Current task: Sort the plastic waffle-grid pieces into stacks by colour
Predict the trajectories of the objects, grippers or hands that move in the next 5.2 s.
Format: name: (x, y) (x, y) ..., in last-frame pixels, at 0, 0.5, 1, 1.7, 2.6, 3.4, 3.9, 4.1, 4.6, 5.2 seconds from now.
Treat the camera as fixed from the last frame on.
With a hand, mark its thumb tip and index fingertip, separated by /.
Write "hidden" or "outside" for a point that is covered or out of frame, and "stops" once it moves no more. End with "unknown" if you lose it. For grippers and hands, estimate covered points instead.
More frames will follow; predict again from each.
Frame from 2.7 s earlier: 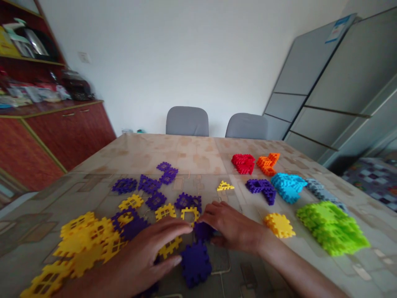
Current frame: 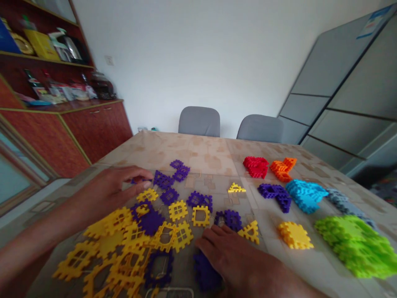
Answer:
stack of solid purple squares: (206, 273) (206, 273) (206, 273) (206, 273) (249, 218) (266, 200) (267, 202) (276, 203) stops
solid purple square: (151, 222) (151, 221) (163, 220) hidden hidden hidden hidden hidden hidden hidden
left hand: (149, 182)/(153, 181) (150, 213)/(159, 200) (163, 224)/(175, 206) (196, 249)/(204, 215) (186, 241)/(197, 227) unknown
right hand: (206, 284)/(195, 250) (211, 291)/(191, 251) (237, 248)/(223, 217) (231, 280)/(212, 222) (255, 235)/(236, 207) (273, 215)/(257, 187) (289, 203)/(278, 192) (291, 206)/(283, 198) (290, 213)/(280, 199) (292, 216)/(278, 197)

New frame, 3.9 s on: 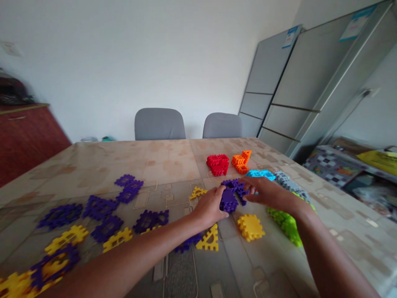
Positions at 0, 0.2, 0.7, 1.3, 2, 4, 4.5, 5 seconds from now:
stack of solid purple squares: (228, 200) (235, 199) (235, 199) (237, 198) (237, 199) (236, 199) (233, 201) (233, 201)
left hand: (228, 215)/(227, 188) (235, 213)/(232, 189) (234, 204)/(231, 191) (230, 201)/(227, 194) (232, 199)/(230, 192) (188, 190)/(194, 180) (103, 205)/(110, 199) (78, 217)/(96, 208)
right hand: (244, 197)/(235, 188) (247, 199)/(240, 193) (247, 206)/(239, 194) (250, 208)/(237, 192) (243, 209)/(229, 188) (244, 208)/(229, 183) (231, 202)/(220, 190) (201, 248)/(183, 223)

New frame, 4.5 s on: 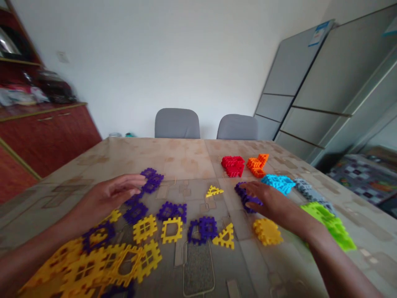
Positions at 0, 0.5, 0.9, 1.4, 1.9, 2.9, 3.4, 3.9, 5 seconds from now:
purple four-pane window square: (208, 228) (208, 228) (203, 226) (196, 240) (189, 261) (191, 274) stops
purple four-pane window square: (135, 213) (135, 213) (135, 213) (137, 215) (134, 215) (160, 241) (169, 264) (180, 273) (189, 268)
left hand: (136, 192)/(139, 188) (117, 200)/(127, 194) (121, 215)/(133, 202) (124, 221)/(145, 208) (129, 222)/(146, 205) (149, 251)/(164, 212) (155, 283)/(172, 230) (164, 293)/(186, 240) (103, 226)/(117, 210)
right hand: (248, 204)/(237, 191) (217, 243)/(200, 218) (211, 247)/(201, 218) (197, 264)/(197, 233) (203, 260)/(196, 240) (177, 264)/(170, 234) (206, 246)/(204, 241) (205, 241)/(201, 242) (176, 210)/(166, 214)

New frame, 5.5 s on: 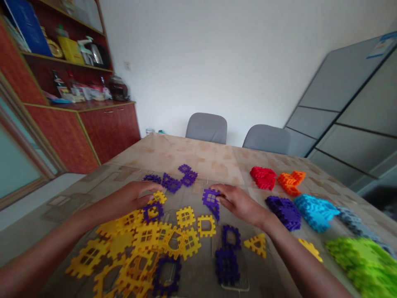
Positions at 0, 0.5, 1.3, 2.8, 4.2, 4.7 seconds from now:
purple four-pane window square: (211, 198) (234, 262) (231, 262) hidden hidden hidden
right hand: (215, 201)/(208, 198) (240, 252)/(223, 251) outside/(225, 249) unknown

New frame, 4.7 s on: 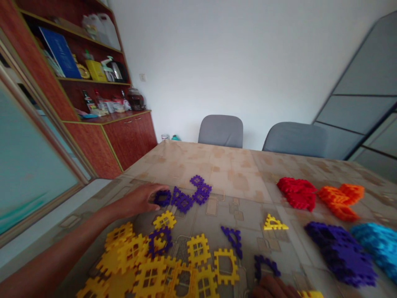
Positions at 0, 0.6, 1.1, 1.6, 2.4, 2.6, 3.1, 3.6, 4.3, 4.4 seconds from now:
purple open frame square: (163, 197) (182, 227) outside outside hidden hidden hidden hidden outside outside
purple arch frame square: (158, 199) hidden hidden hidden (196, 282) (197, 290) stops
left hand: (162, 206)/(169, 190) (175, 239)/(191, 210) outside/(232, 297) outside/(221, 294) outside outside outside outside outside outside

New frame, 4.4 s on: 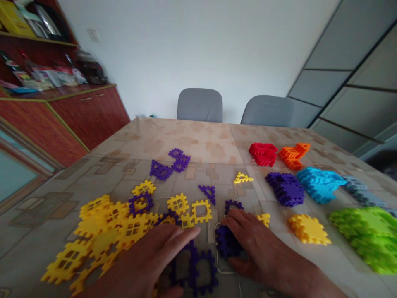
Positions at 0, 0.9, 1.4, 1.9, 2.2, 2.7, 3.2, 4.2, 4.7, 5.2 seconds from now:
purple open frame square: (184, 263) (201, 274) (195, 263) (195, 263) (195, 263) hidden hidden hidden hidden hidden
purple arch frame square: (169, 219) (169, 219) (167, 226) (167, 228) (175, 225) (196, 262) (195, 262) (195, 262) hidden hidden
purple round-hole frame square: (141, 204) (141, 204) (141, 204) (141, 204) (141, 204) (141, 204) (138, 204) (157, 208) (199, 270) (197, 265)
purple open frame square: (203, 272) (204, 279) (195, 267) (195, 267) (195, 267) hidden hidden hidden hidden hidden
left hand: (166, 276)/(196, 232) (191, 282)/(214, 244) (157, 235)/(185, 212) (154, 236)/(184, 214) (169, 241)/(187, 214) (189, 291)/(203, 242) (137, 196)/(153, 191) (154, 215)/(170, 187) (183, 286)/(212, 241) (184, 293)/(208, 239)

